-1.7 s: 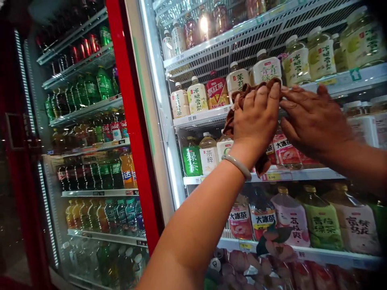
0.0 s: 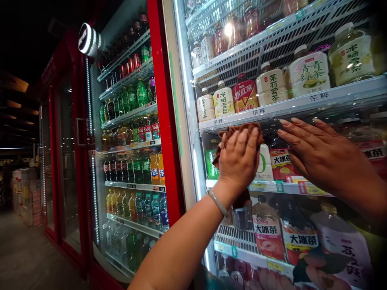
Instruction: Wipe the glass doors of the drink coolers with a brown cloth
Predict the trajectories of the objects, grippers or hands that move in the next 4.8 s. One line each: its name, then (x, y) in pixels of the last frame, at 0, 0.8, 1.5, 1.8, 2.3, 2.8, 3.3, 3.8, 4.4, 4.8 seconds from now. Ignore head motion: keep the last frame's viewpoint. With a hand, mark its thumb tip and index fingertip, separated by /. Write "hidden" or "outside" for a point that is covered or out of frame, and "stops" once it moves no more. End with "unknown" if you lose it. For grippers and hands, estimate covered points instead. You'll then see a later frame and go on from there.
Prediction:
brown cloth: (239, 147) (216, 141) (220, 167) (222, 173) (221, 194) (242, 180) (253, 184) (267, 196) (323, 207) (312, 207)
left hand: (257, 152)/(259, 133) (224, 142)/(225, 127) (230, 170)/(231, 153) (231, 174)/(227, 158) (232, 193)/(218, 179) (219, 223)/(229, 184) (226, 206)/(218, 184) (251, 205)/(243, 182) (261, 205)/(254, 183) (273, 209)/(266, 185)
right hand: (286, 154)/(279, 132) (287, 157)/(283, 135) (289, 156)/(280, 135) (280, 164)/(276, 142) (278, 180)/(272, 160) (246, 233)/(236, 194) (253, 202)/(244, 192) (269, 216)/(256, 204) (308, 217)/(300, 205) (306, 224)/(296, 209)

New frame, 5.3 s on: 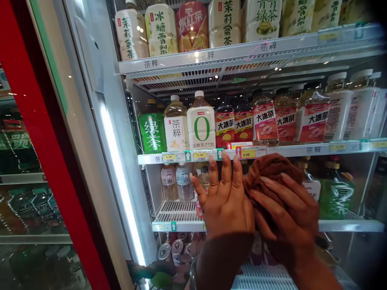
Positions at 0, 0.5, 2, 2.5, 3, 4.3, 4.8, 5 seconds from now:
brown cloth: (272, 181) (291, 179) hidden hidden (343, 177) outside outside outside
left hand: (235, 192)/(237, 159) (250, 196)/(252, 163) (271, 208)/(264, 172) (266, 198)/(265, 167) (276, 197)/(277, 168) (319, 213)/(316, 178) (327, 223)/(318, 186) (338, 223)/(326, 182)
right hand: (257, 200)/(259, 188) (273, 198)/(274, 184) unknown

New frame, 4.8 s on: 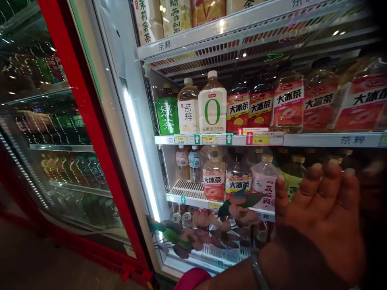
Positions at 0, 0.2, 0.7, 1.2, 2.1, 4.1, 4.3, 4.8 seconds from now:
left hand: (342, 219)/(340, 178) (355, 220)/(350, 174) (376, 225)/outside outside outside outside (386, 267)/outside (339, 252)/(355, 222)

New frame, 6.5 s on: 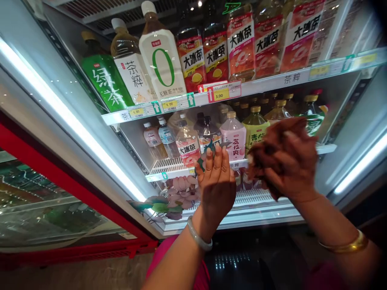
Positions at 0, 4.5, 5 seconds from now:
brown cloth: (277, 149) (173, 169) (171, 172)
left hand: (229, 170)/(224, 148) (157, 181)/(145, 165) (162, 182)/(149, 163)
right hand: (259, 165)/(263, 152) (168, 192)/(153, 186) (173, 191)/(149, 189)

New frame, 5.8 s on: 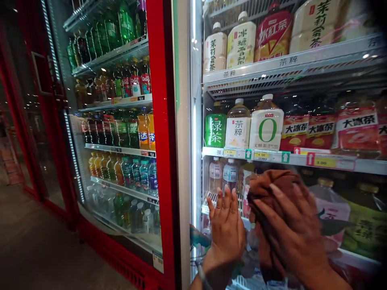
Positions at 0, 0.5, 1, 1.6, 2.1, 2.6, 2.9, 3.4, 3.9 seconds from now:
brown cloth: (275, 197) (296, 197) (369, 235) outside outside outside outside outside outside
left hand: (231, 214)/(234, 192) (241, 217)/(243, 195) (284, 233)/(292, 210) (362, 261)/(355, 230) outside/(377, 228) outside outside outside outside
right hand: (264, 218)/(256, 203) (287, 220)/(275, 206) (338, 242)/(334, 233) outside/(385, 257) outside outside outside outside outside

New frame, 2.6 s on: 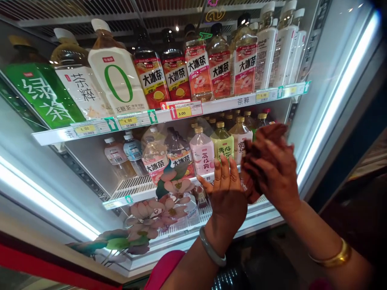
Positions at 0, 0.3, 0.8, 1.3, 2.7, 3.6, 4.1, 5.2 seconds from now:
brown cloth: (263, 153) (263, 158) (270, 157) (291, 155) (308, 159) (310, 161) (300, 163) (273, 179)
left hand: (237, 178)/(231, 159) (244, 180)/(244, 161) (256, 177)/(252, 157) (273, 181)/(274, 163) (290, 183)/(301, 163) (287, 185)/(293, 167) (272, 187)/(276, 168) (233, 203)/(239, 184)
right hand: (251, 169)/(251, 162) (252, 176)/(251, 168) (259, 178)/(256, 171) (279, 176)/(276, 162) (301, 173)/(297, 160) (291, 171)/(296, 155) (283, 175)/(291, 157) (256, 191)/(261, 175)

